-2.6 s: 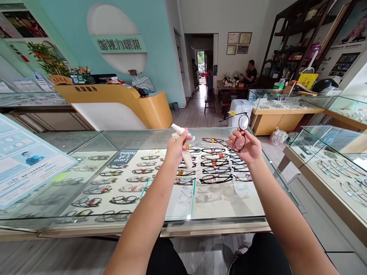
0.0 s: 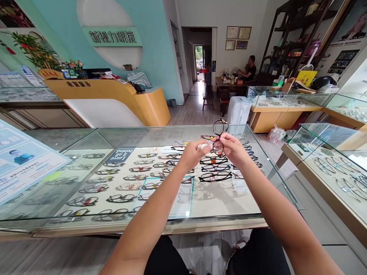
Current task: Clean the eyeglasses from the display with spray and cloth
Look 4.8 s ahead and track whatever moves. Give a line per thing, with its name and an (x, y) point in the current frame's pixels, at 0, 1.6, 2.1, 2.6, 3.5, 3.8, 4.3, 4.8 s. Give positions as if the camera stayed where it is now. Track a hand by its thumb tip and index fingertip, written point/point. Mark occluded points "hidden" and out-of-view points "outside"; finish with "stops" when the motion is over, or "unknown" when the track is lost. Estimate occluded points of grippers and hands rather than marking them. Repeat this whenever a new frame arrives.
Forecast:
small white spray bottle: (202, 147) (162, 140) stops
beige cleaning cloth: hidden (161, 139) (160, 138) (203, 151) (209, 157) (211, 159) (212, 159) (214, 157)
left hand: (211, 144)/(206, 153) (170, 143)/(164, 140) (157, 127)/(144, 129) (205, 135)/(202, 139) (212, 140)/(211, 143) (217, 144)/(215, 149) (218, 150)/(216, 150) (222, 152)/(220, 149)

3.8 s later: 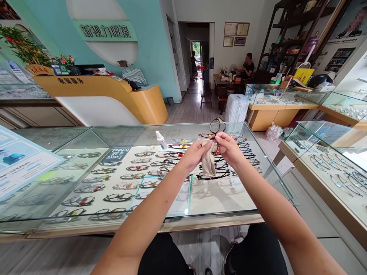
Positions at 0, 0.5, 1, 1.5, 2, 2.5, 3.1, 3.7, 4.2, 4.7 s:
left hand: (214, 142)/(213, 147) (216, 148)/(213, 148) (220, 150)/(217, 147) (217, 145)/(212, 147) (215, 144)/(213, 150) (222, 150)/(216, 150) (219, 149)/(218, 147) (221, 150)/(219, 147) (217, 144)/(215, 143) (217, 146)/(219, 146)

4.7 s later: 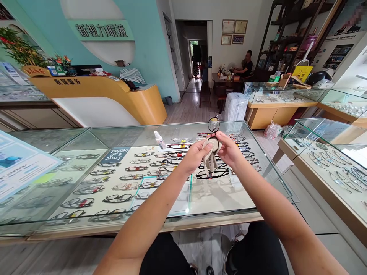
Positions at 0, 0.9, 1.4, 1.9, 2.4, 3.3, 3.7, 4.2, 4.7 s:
round dark-framed eyeglasses: (213, 134) (213, 134) (214, 134) (213, 134) (214, 132) (206, 145) stops
beige cleaning cloth: (210, 155) (206, 151) (209, 153) (205, 151) (202, 151) (198, 148) (197, 148) (200, 150) (199, 152)
left hand: (215, 145)/(218, 145) (216, 145)/(215, 141) (214, 145)/(217, 144) (211, 140)/(212, 138) (202, 133)/(208, 138) (193, 130)/(202, 135) (196, 130)/(204, 134) (204, 137)/(204, 136) (209, 142)/(204, 141)
right hand: (215, 134)/(216, 139) (213, 136)/(214, 141) (216, 134)/(215, 138) (212, 138)/(212, 141) (216, 134)/(217, 137) (203, 147)/(206, 149) (203, 148)/(206, 150) (207, 144)/(210, 147) (206, 147)/(206, 149)

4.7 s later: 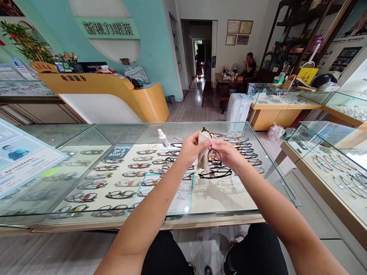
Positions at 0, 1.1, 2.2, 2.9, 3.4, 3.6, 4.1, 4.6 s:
round dark-framed eyeglasses: (210, 146) (210, 150) (213, 148) (221, 140) (211, 142) (205, 141) (201, 150) (203, 144)
beige cleaning cloth: (203, 151) (202, 156) (206, 154) (200, 149) (193, 147) (194, 146) (192, 144) (198, 143)
left hand: (214, 142)/(208, 141) (205, 133)/(204, 145) (214, 146)/(209, 142) (195, 124)/(199, 133) (184, 122)/(192, 126) (187, 123)/(194, 124) (185, 125)/(192, 121) (192, 129)/(200, 126)
right hand: (211, 147)/(210, 148) (210, 151)/(212, 153) (213, 149)/(214, 151) (223, 139)/(215, 137) (212, 144)/(215, 147) (203, 152)/(204, 153) (199, 160)/(201, 160) (200, 154)/(202, 157)

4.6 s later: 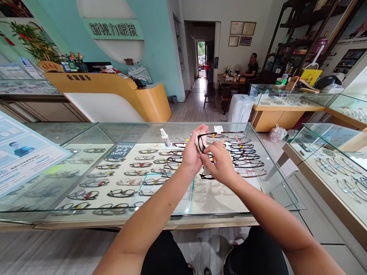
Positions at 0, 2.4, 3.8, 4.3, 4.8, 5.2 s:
round dark-framed eyeglasses: (205, 144) (221, 77) (224, 78) (223, 71) (220, 68) (217, 68)
beige cleaning cloth: (200, 143) (173, 93) hidden (174, 90) (169, 88) (168, 87)
left hand: (194, 129)/(202, 127) (210, 87)/(181, 66) unknown
right hand: (202, 154)/(204, 158) (243, 98)/(255, 68) (249, 93)/(256, 73) (249, 92)/(258, 69) (257, 88)/(260, 67) (252, 89)/(255, 69)

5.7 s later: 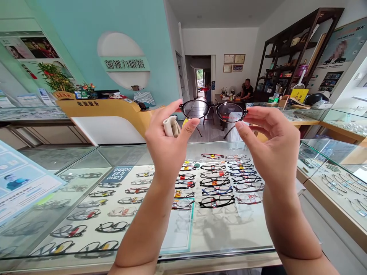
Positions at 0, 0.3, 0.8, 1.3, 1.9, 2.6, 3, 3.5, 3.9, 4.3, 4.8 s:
round dark-framed eyeglasses: (213, 111) (214, 110) (210, 110) (212, 114) (214, 112) (214, 113) (219, 113) (211, 119) (219, 122) (231, 147) (233, 150)
beige cleaning cloth: (171, 127) (173, 126) (176, 126) (175, 136) (175, 130) (173, 132) (200, 162) (202, 165) (175, 150) (176, 130) (176, 132)
left hand: (200, 119)/(183, 103) (200, 118)/(183, 103) (204, 120)/(181, 102) (204, 125)/(172, 104) (204, 122)/(178, 101) (205, 120)/(179, 105) (204, 112)/(211, 120) (214, 123)/(218, 133) (194, 115)/(189, 125) (194, 129)/(184, 135) (195, 130)/(186, 138)
right hand: (239, 125)/(244, 112) (242, 123)/(245, 111) (239, 126)/(241, 107) (252, 116)/(245, 110) (254, 114)/(251, 112) (255, 114)/(248, 115) (230, 127)/(228, 120) (220, 135)/(218, 134) (226, 135)/(223, 135) (236, 148)/(235, 150) (237, 151)/(237, 152)

